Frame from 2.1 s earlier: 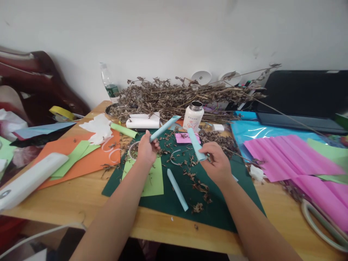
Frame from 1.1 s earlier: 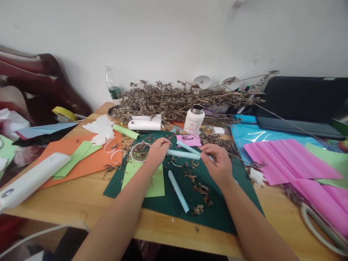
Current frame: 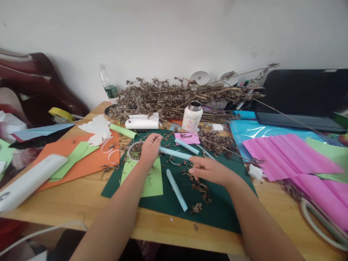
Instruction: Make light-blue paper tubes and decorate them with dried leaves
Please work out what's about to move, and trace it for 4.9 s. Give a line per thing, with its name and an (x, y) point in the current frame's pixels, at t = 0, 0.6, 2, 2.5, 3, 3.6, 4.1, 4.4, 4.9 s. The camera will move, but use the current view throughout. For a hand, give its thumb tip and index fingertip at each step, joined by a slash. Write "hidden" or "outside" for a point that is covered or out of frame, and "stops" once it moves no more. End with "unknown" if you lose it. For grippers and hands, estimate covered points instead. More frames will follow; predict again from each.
light-blue paper tube: (175, 153) (151, 121) (185, 152) (185, 153) (183, 146) (181, 141) (183, 143) (181, 141) (186, 151)
small dried leaf piece: hidden (204, 154) (214, 146) (218, 145) (214, 145) (202, 147) hidden hidden hidden
left hand: (160, 138)/(163, 140) (138, 127)/(151, 134) (171, 158)/(170, 159) (172, 161)/(171, 163) (175, 157)/(172, 160) (182, 153)/(181, 156) (179, 153)/(177, 156) (177, 152)/(172, 156) (178, 157)/(172, 158)
right hand: (190, 169)/(186, 164) (198, 154)/(195, 152) (218, 145)/(221, 143) (223, 143)/(229, 142) (219, 143)/(223, 141) (203, 148)/(206, 147) (221, 139)/(225, 131) (211, 139)/(206, 132) (221, 128)/(224, 125)

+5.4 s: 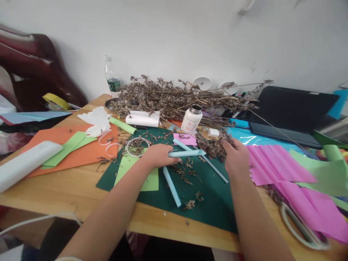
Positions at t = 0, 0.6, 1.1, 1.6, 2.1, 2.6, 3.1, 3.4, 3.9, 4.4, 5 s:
light-blue paper tube: (185, 154) (184, 152) (183, 151) (188, 151) (193, 149) (195, 152) (197, 153) (193, 154) (189, 155) (185, 153) (185, 154)
pinch of dried leaves: (226, 138) (234, 139) (231, 144) (235, 143) (228, 143) (237, 141) (222, 137) (213, 146) (207, 150) (202, 153) (200, 154)
left hand: (180, 159)/(168, 158) (181, 159)/(169, 159) (180, 159)/(168, 159) (181, 155)/(179, 154) (185, 151)/(183, 158) (189, 160)/(189, 160) (190, 160)/(191, 162) (186, 155)/(189, 158) (182, 152)/(184, 155) (179, 149)/(179, 150) (179, 150)/(175, 156)
right hand: (222, 140)/(221, 136) (230, 141)/(228, 138) (231, 144)/(228, 141) (235, 142)/(232, 140) (227, 144)/(225, 144) (239, 140)/(237, 139) (223, 137)/(223, 134) (218, 143)/(218, 141) (213, 153)/(209, 152) (209, 159)/(200, 158) (203, 156)/(201, 153)

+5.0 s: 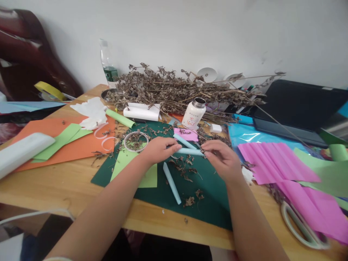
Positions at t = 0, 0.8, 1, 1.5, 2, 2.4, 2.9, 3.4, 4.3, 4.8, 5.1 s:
light-blue paper tube: (186, 151) (187, 150) (187, 151) (185, 150) (186, 150) (181, 147) (178, 150) (194, 144) (185, 130) (196, 136) (215, 152)
translucent glue stick: (218, 164) (218, 164) (218, 164) (218, 164) (218, 164) (218, 164) (218, 164) (218, 164) (214, 163) (321, 136) hidden
left hand: (180, 146)/(175, 152) (180, 146)/(175, 152) (180, 146)/(175, 152) (180, 145)/(174, 151) (181, 146)/(175, 152) (167, 129)/(174, 140) (169, 132)/(173, 143) (176, 141)/(175, 145) (170, 133)/(170, 134) (181, 146)/(185, 142) (205, 164)/(207, 156)
right hand: (206, 153)/(204, 150) (210, 154)/(206, 152) (208, 153)/(208, 149) (210, 158)/(201, 154) (212, 157)/(203, 153) (210, 159)/(200, 156) (198, 164)/(201, 171) (222, 147)/(222, 152) (211, 163)/(216, 165) (278, 155)/(278, 159) outside

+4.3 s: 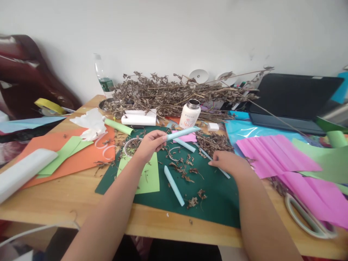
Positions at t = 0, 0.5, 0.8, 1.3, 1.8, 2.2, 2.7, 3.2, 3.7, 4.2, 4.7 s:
light-blue paper tube: (182, 133) (192, 138) (212, 152) (229, 164) (237, 179) (256, 192) (259, 198) (262, 195) (255, 197) (261, 198) (257, 197)
translucent glue stick: (214, 162) (304, 128) outside outside hidden hidden hidden hidden outside hidden hidden
left hand: (168, 137)/(167, 138) (179, 148)/(183, 144) (202, 164)/(204, 156) (232, 168)/(245, 172) (239, 198)/(242, 190) (272, 203)/(265, 198) (267, 209)/(270, 210) (270, 209)/(266, 207) (265, 208)/(270, 207) (265, 209)/(264, 209) (263, 208)/(264, 210)
right hand: (211, 162)/(216, 164) (272, 149)/(273, 154) outside outside outside unknown

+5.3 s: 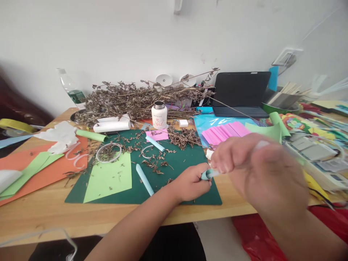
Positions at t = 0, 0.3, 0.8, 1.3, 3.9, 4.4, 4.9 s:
light-blue paper tube: (207, 175) (207, 175) (207, 176) (206, 175) (209, 178) (181, 161) (157, 146)
translucent glue stick: (234, 161) (230, 164) (225, 166) (227, 166) hidden hidden hidden
left hand: (209, 183)/(208, 183) (208, 184)/(210, 184) (208, 185)/(214, 184) (208, 184)/(212, 184) (210, 185)/(216, 185) unknown
right hand: (249, 148)/(233, 167) (267, 128)/(255, 171) (235, 139)/(233, 146) (236, 143)/(232, 145) (232, 149)/(234, 151) (221, 170)/(210, 181) (230, 132)/(215, 130)

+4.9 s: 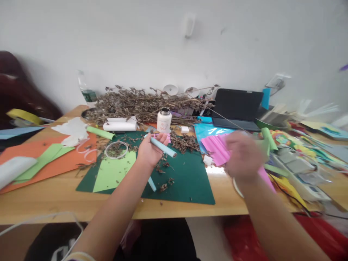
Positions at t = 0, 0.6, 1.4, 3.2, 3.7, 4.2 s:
light-blue paper tube: (163, 147) (152, 156) (155, 164) (201, 182) (201, 179) (203, 182)
translucent glue stick: hidden (200, 161) (194, 166) hidden (266, 174) hidden
left hand: (152, 134)/(156, 135) (146, 139)/(147, 140) (153, 143)/(150, 148) (209, 188)/(201, 189) (210, 183)/(204, 187) (212, 187)/(209, 186)
right hand: (225, 140)/(214, 137) (165, 181)/(156, 161) (166, 187)/(157, 179) unknown

